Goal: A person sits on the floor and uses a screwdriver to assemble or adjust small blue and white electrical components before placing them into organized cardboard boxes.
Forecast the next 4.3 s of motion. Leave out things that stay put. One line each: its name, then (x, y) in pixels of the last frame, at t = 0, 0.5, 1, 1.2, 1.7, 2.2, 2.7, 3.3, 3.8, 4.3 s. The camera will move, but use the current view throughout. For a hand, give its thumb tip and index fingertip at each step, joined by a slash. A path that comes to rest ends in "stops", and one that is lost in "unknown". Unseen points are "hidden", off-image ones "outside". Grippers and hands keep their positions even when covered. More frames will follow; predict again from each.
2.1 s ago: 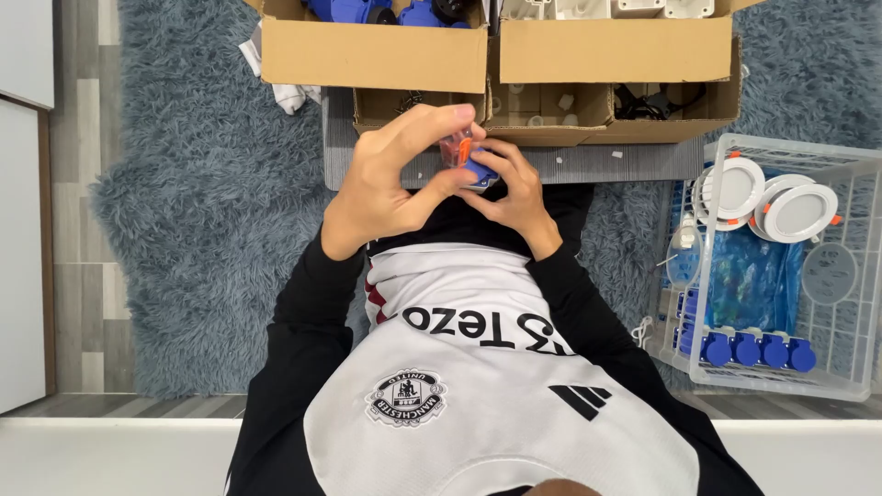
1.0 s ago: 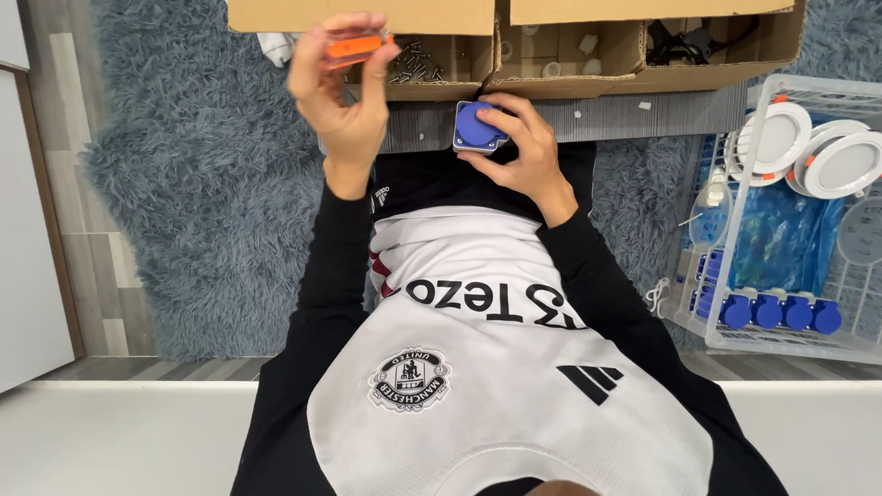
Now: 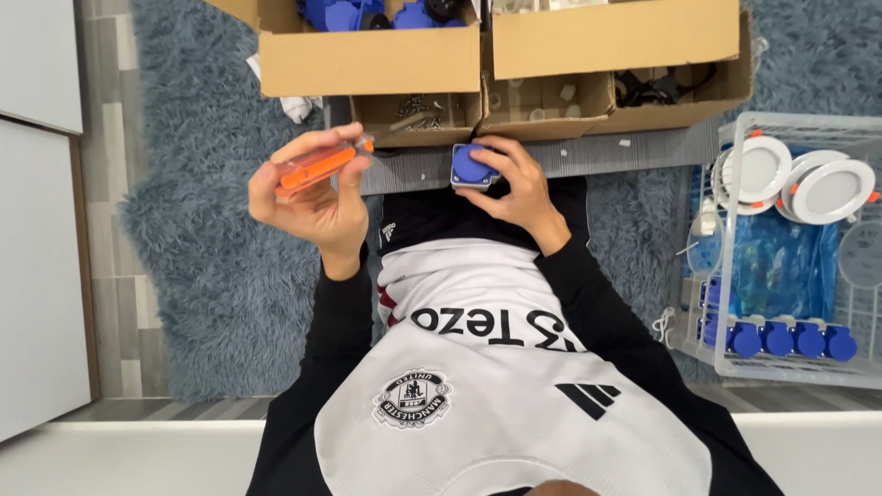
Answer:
orange-handled screwdriver: (340, 157) (363, 201) (369, 204) (369, 201) (361, 190) (318, 166) (334, 120) (414, 111) (438, 100) (439, 95)
small metal screw: hidden (499, 165) (498, 170) (501, 169) (503, 173) (490, 153) (431, 144) hidden hidden hidden
left hand: (359, 155)/(263, 162) (368, 211)/(241, 200) (377, 213)/(256, 202) (374, 211)/(253, 194) (362, 195)/(235, 176) (307, 167)/(171, 153) (370, 117)/(258, 97) (443, 131)/(391, 77) (419, 77)/(438, 33) (452, 100)/(447, 35)
right hand: (458, 186)/(471, 151) (488, 172)/(497, 139) (506, 166)/(505, 156) (512, 168)/(512, 158) (512, 173)/(517, 165) (525, 184)/(525, 131) (458, 188)/(456, 185) (458, 194)/(476, 200) stops

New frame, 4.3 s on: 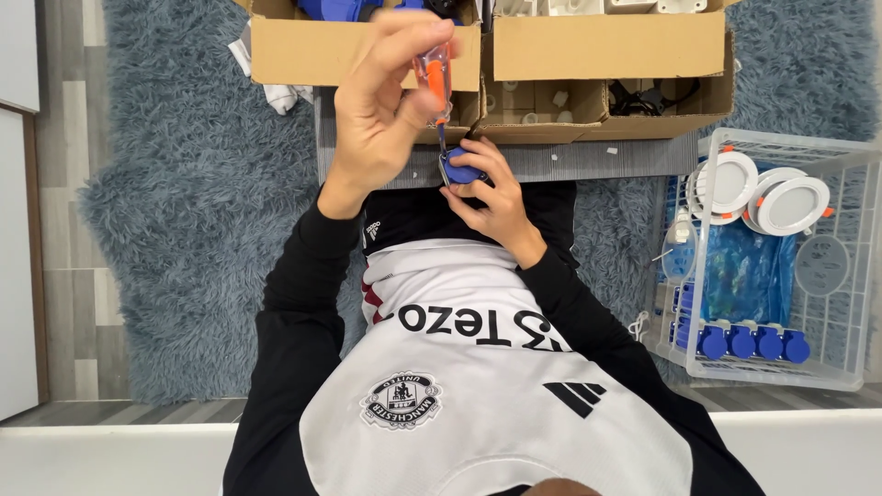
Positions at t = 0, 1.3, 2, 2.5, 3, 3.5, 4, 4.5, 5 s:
left hand: (449, 96)/(448, 32) (442, 79)/(456, 28) (465, 83)/(458, 24) (458, 77)/(459, 19) (441, 81)/(459, 28) (445, 82)/(461, 37) (475, 106)/(465, 46) (475, 101)/(462, 43) (471, 95)/(453, 33)

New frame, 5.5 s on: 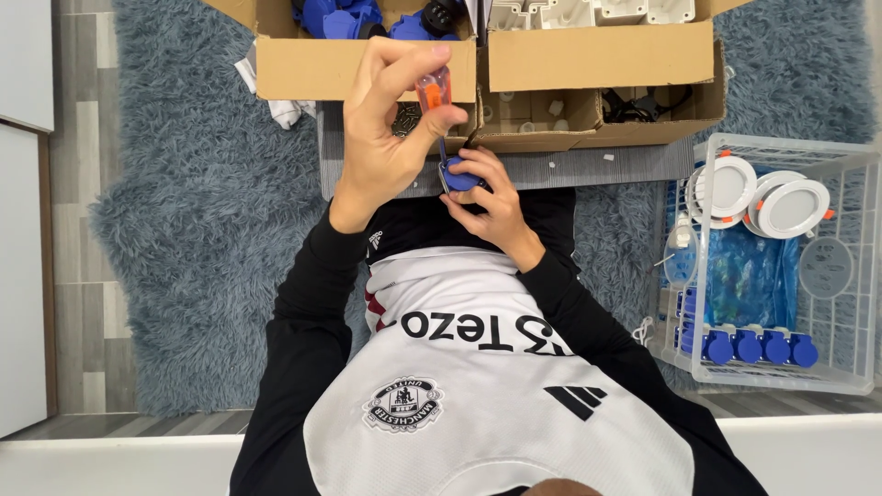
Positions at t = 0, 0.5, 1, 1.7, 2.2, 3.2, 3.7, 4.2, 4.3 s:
orange-handled screwdriver: (436, 99) (432, 104) (426, 100) (430, 109) (429, 104) (457, 278) (468, 259) hidden hidden
blue socket on white housing: (462, 176) (461, 174) (460, 174) (461, 176) (460, 176) (470, 170) (479, 182) (478, 221) (475, 219)
left hand: (470, 114)/(447, 53) (462, 120)/(441, 63) (458, 111)/(437, 54) (422, 95)/(428, 53) (418, 93)/(421, 42) (464, 279)/(475, 264) (474, 264)/(483, 255) (443, 221)/(472, 195) (440, 217)/(471, 193)
right hand: (444, 199)/(459, 203) (443, 199)/(458, 203) (443, 198)/(458, 202) (442, 200)/(458, 204) (441, 199)/(458, 204) (448, 189)/(468, 162) (466, 198)/(483, 162) (475, 243)/(487, 199) (475, 247)/(483, 206)

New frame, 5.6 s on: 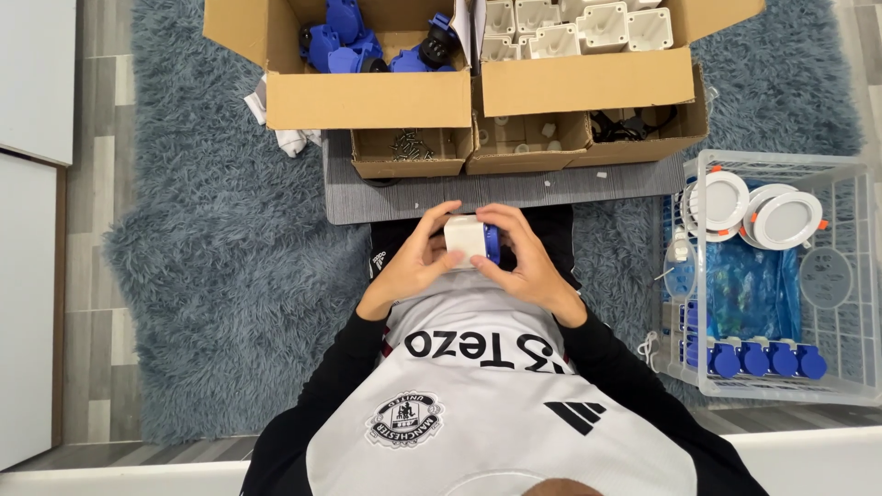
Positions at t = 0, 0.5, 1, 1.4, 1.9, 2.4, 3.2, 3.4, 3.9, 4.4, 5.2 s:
blue socket on white housing: (471, 241) (473, 237) (472, 236) (475, 243) (467, 238) (468, 245) (623, 249) (676, 270) (751, 300) (721, 319) (721, 319)
left hand: (464, 256)/(460, 203) (468, 257)/(468, 217) (470, 261)/(461, 201) (471, 278)/(466, 212) (472, 268)/(464, 216) (461, 248)/(464, 215) (495, 299)/(510, 249) (472, 342)/(497, 341) (456, 344)/(466, 345) (463, 355)/(471, 348) (371, 43)/(356, 20)
right hand: (473, 260)/(478, 214) (490, 252)/(484, 203) (474, 264)/(478, 214) (472, 263)/(473, 223) (469, 264)/(475, 209) (470, 268)/(471, 220) (586, 272)/(604, 247) unknown

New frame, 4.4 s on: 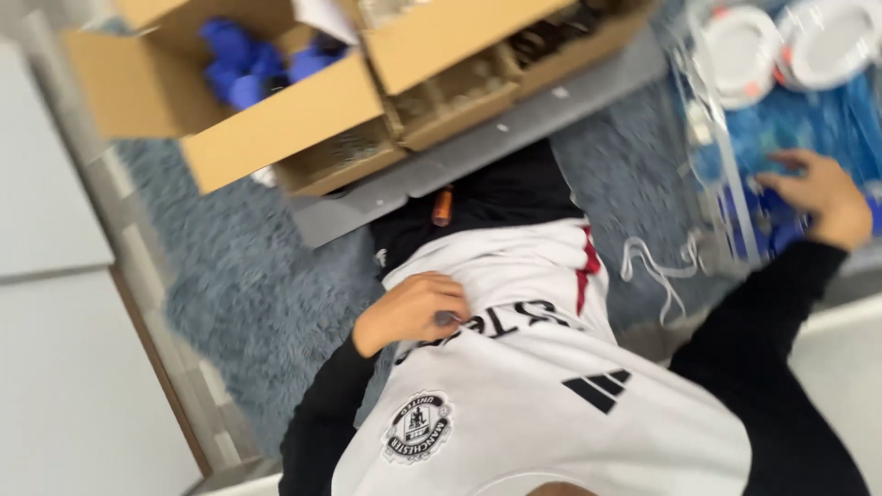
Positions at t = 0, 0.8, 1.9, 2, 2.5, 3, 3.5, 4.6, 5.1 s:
blue socket with black terminal back: hidden hidden (246, 26) (243, 16) (360, 191) (392, 211) (400, 186) (389, 160) (389, 160)
black rubber gasket: hidden hidden hidden hidden hidden hidden hidden (425, 169) (406, 179)
left hand: (453, 327)/(457, 318) (236, 37)/(208, 17) outside/(217, 1) outside/(207, 15) (342, 183)/(358, 157) (394, 241)/(389, 183) (432, 203)/(396, 162) (426, 203)/(396, 168) (394, 189)/(395, 181)
right hand: (762, 185)/(776, 161) (452, 221)/(452, 218) (465, 214)/(459, 198) (485, 183)/(473, 161) (570, 23)/(566, 27) (499, 27)/(541, 30) (510, 40)/(529, 34) (453, 162)/(447, 154) (421, 183)/(410, 169)

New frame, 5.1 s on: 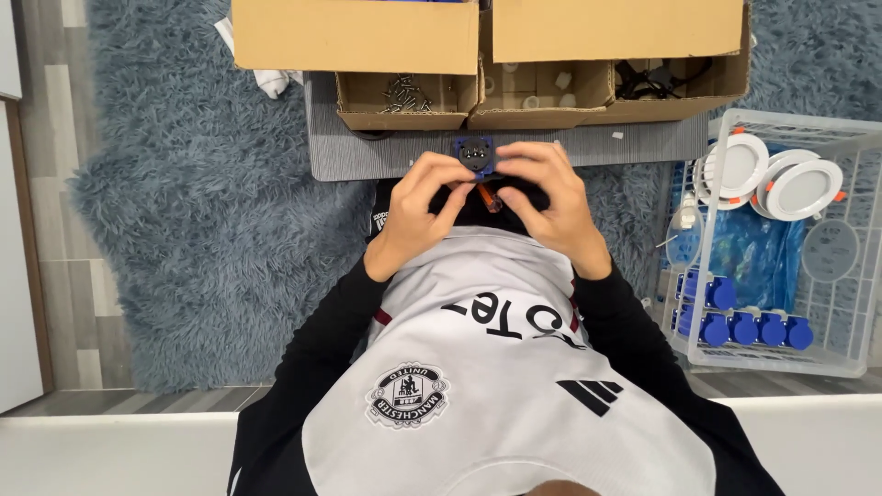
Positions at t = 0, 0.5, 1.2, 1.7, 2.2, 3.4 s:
blue socket with black terminal back: (474, 154) (474, 154) (475, 165) (475, 163) (473, 163) (472, 179)
black rubber gasket: (485, 176) (484, 183) (475, 163) (475, 160) (473, 160) (472, 178)
left hand: (468, 181)/(476, 175) (465, 183)/(471, 182) (458, 174)/(463, 167) (459, 176)/(462, 174) (458, 167)/(463, 170) (449, 195)/(457, 192)
right hand: (499, 185)/(494, 168) (499, 181)/(497, 180) (493, 170)/(489, 166) (493, 169)/(491, 164) (487, 164)/(487, 164) (498, 190)/(488, 192)

